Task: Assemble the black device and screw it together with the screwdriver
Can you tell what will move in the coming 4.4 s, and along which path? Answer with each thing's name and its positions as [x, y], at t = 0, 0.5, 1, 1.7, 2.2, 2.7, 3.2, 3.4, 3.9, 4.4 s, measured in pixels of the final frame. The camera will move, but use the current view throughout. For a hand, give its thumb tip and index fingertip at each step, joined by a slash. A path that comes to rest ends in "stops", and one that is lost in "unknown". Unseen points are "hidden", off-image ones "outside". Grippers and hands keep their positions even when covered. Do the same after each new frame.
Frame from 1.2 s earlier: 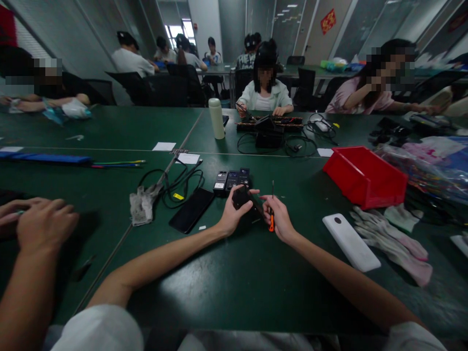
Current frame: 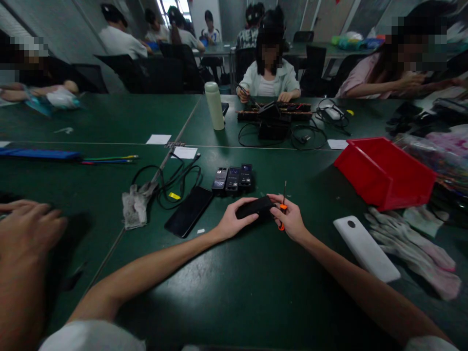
small black device: [254, 208] [256, 209] [257, 211] [244, 205] [242, 203] stops
orange and black screwdriver: [283, 211] [281, 210] [280, 211] [276, 212] stops
left hand: [258, 217]/[258, 200] [261, 220]/[260, 199] [261, 224]/[257, 209] [254, 214]/[246, 193] [252, 210]/[244, 192] [248, 208]/[243, 191] stops
right hand: [270, 208]/[268, 196] [267, 215]/[268, 195] [265, 217]/[266, 197] [275, 214]/[270, 201] [272, 212]/[271, 207] [276, 212]/[272, 209] stops

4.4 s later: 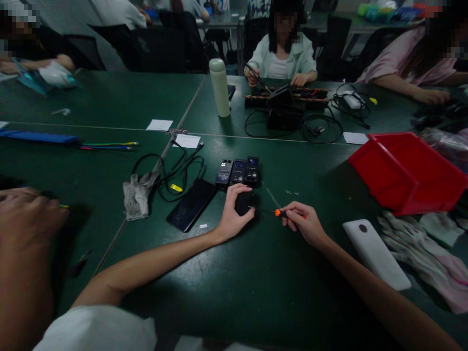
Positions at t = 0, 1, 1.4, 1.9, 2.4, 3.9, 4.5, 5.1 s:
right hand: [285, 211]/[280, 211] [284, 213]/[283, 213] [283, 213]/[282, 214] [294, 207]/[287, 207] [289, 210]/[289, 209] [293, 206]/[290, 204] [291, 210]/[292, 203] [292, 210]/[293, 207]

